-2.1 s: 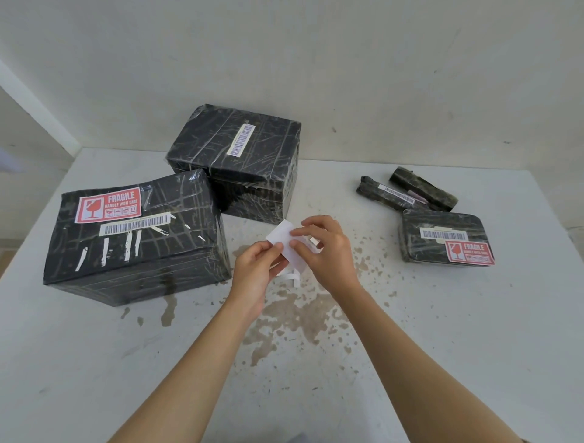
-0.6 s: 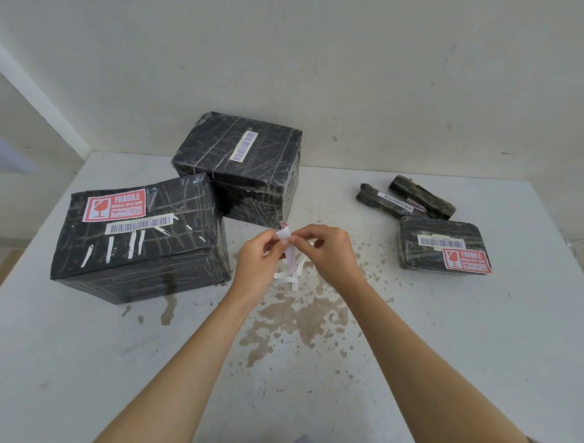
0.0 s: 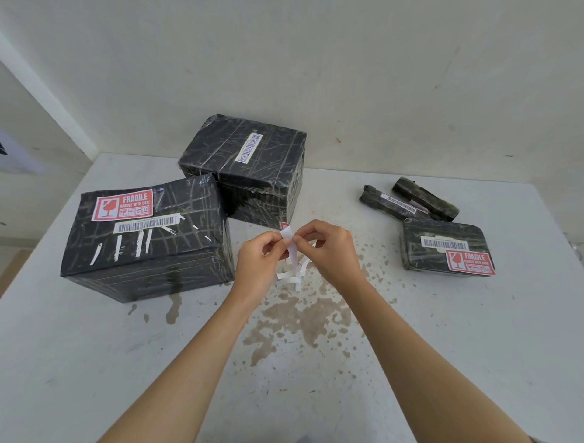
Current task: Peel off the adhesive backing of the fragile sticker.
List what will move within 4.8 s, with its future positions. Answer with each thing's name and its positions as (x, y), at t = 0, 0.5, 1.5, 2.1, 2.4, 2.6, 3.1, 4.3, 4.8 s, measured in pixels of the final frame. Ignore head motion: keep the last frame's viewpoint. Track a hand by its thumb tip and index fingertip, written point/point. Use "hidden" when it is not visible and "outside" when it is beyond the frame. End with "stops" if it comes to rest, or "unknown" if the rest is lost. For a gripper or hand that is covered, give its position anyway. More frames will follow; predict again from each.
red fragile sticker: (289, 242) (286, 242) (286, 241) (288, 238) (288, 238) (288, 244) (285, 246) (289, 238) (277, 247)
left hand: (286, 239)/(290, 248) (283, 238)/(289, 244) (284, 238)/(288, 245) (280, 235)/(286, 234) (282, 234)/(290, 236) (282, 237)/(287, 239) (282, 241)/(285, 244) (280, 242)/(285, 244) (265, 249)/(268, 245)
right hand: (296, 239)/(295, 241) (295, 238)/(292, 242) (294, 237)/(293, 241) (291, 238)/(289, 230) (291, 236)/(290, 233) (291, 239)/(289, 239) (292, 241)/(288, 244) (316, 230)/(310, 235) (330, 258)/(322, 260)

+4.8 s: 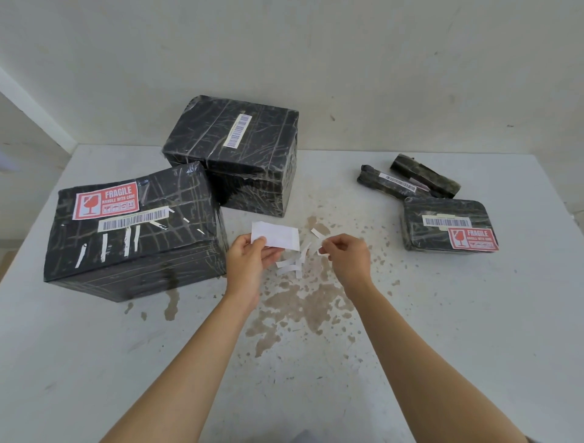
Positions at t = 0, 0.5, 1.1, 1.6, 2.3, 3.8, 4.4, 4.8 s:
red fragile sticker: (275, 236) (277, 234) (299, 243) (300, 232) (288, 213) (277, 221) (288, 223) (321, 236)
left hand: (262, 238)/(265, 233) (263, 236)/(265, 231) (286, 256)/(288, 246) (292, 255)/(295, 246) (295, 232)/(297, 233) (279, 239)/(278, 243) (283, 237)/(280, 237) (302, 240)/(305, 239)
right hand: (331, 243)/(323, 246) (313, 236)/(313, 242) (320, 240)/(319, 233) (324, 231)/(326, 229) (307, 230)/(307, 231) (329, 247)/(323, 253) (321, 233)/(318, 241) (325, 229)/(322, 228)

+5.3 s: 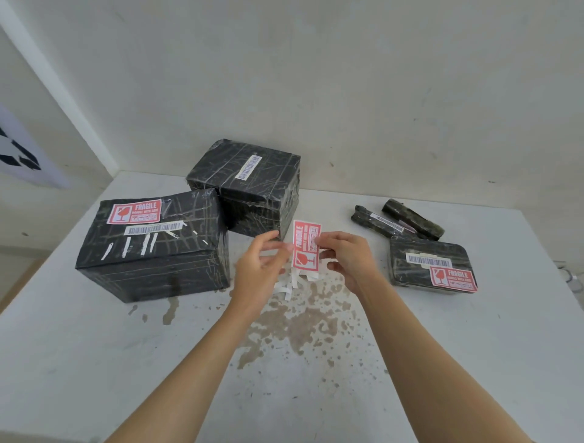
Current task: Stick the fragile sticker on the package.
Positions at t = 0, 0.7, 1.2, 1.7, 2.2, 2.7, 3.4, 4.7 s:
red fragile sticker: (307, 246) (256, 161) (270, 150) (284, 167) (308, 171) (306, 167) (273, 170) (268, 173)
tall black wrapped box: (247, 185) (247, 185) (252, 189) (268, 188) (293, 192) (288, 197) (265, 198) (265, 197)
left hand: (292, 243)/(284, 233) (238, 160)/(233, 152) (223, 175)/(203, 156) (240, 178)/(225, 162) (269, 182)/(259, 185) (267, 185)/(248, 164) (241, 199)/(232, 191) (247, 164)/(250, 163)
right hand: (315, 241)/(315, 240) (277, 159)/(273, 165) (284, 153)/(280, 154) (300, 167)/(295, 172) (325, 172)/(320, 176) (319, 170)/(315, 175) (284, 172)/(281, 180) (286, 163)/(284, 165)

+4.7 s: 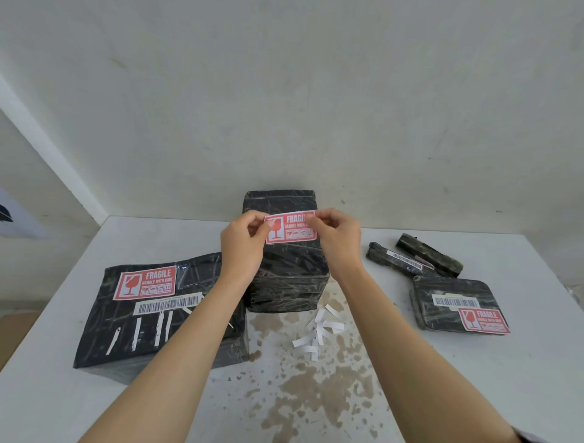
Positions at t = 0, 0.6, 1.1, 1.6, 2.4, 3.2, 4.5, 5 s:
red fragile sticker: (291, 227) (285, 240) (284, 236) (285, 241) stops
left hand: (269, 220)/(271, 218) (265, 234)/(260, 222) (267, 232)/(245, 209) (265, 233)/(260, 232) (267, 231)/(257, 230) (279, 250)/(284, 236) (279, 279)/(250, 231) (277, 279)/(250, 231)
right hand: (310, 215)/(307, 218) (308, 230)/(306, 229) (307, 227)/(310, 228) (307, 231)/(309, 233) (310, 230)/(309, 234) (296, 246)/(292, 239) (285, 265)/(277, 243) (280, 249)/(277, 229)

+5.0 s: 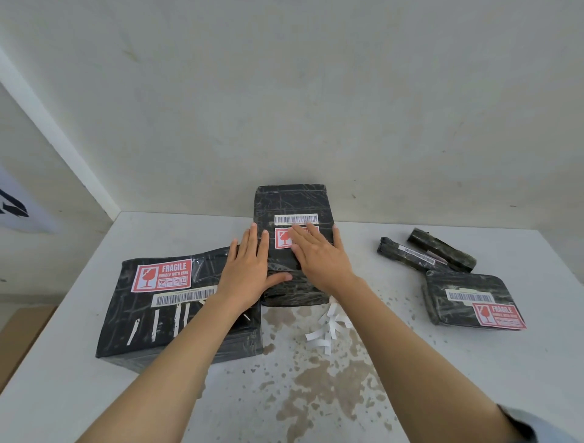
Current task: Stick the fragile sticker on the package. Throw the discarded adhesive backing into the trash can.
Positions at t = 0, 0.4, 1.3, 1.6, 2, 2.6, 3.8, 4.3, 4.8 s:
small flat black package: (472, 301) (472, 301) (472, 301) (472, 301) (472, 301) (472, 301) (390, 270) (393, 278) (398, 278)
slim black wrapped package with barcode: (412, 256) (412, 256) (412, 256) (412, 256) (412, 256) (412, 256) (348, 239) stops
dark olive wrapped cylindrical package: (442, 250) (442, 250) (442, 250) (442, 250) (442, 250) (442, 250) (367, 227) stops
bunch of white backing strips: (335, 318) (335, 318) (335, 318) (338, 316) (368, 336) (409, 344) (393, 341) stops
left hand: (292, 272)/(264, 225) (292, 270)/(268, 225) (329, 349)/(301, 325) (342, 340)/(323, 313) (372, 352)/(360, 320) (403, 328)/(401, 318) (387, 267)/(364, 242) (372, 295)/(350, 272) (392, 347)/(380, 318)
right hand: (295, 243)/(291, 223) (325, 258)/(319, 233) (374, 332)/(371, 309) (353, 317)/(342, 297) (379, 337)/(365, 319) (467, 311)/(477, 297) (398, 254)/(406, 237) (399, 273)/(402, 256) (412, 326)/(413, 299)

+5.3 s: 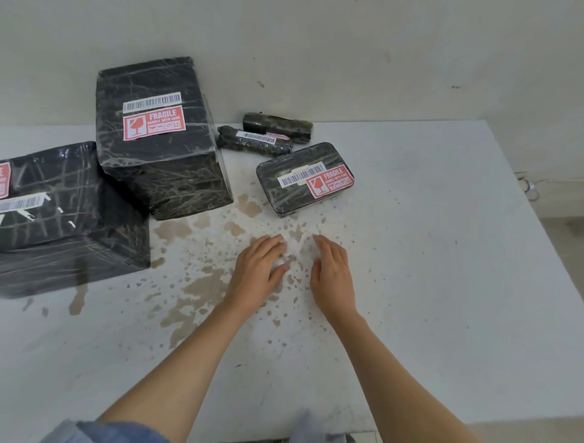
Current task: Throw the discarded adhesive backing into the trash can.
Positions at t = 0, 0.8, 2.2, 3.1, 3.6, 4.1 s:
bunch of white backing strips: (303, 250) (303, 251) (346, 259) (418, 246) (541, 247) outside
white backing strip: (281, 264) hidden (310, 294) (389, 224) (536, 241) outside
left hand: (288, 263)/(286, 241) (275, 250)/(282, 231) (318, 298)/(316, 281) (387, 220)/(388, 227) (532, 244)/(536, 242) outside
right hand: (323, 262)/(321, 239) (309, 254)/(315, 226) (355, 254)/(354, 246) (421, 245)/(426, 235) (555, 245)/(566, 237) outside

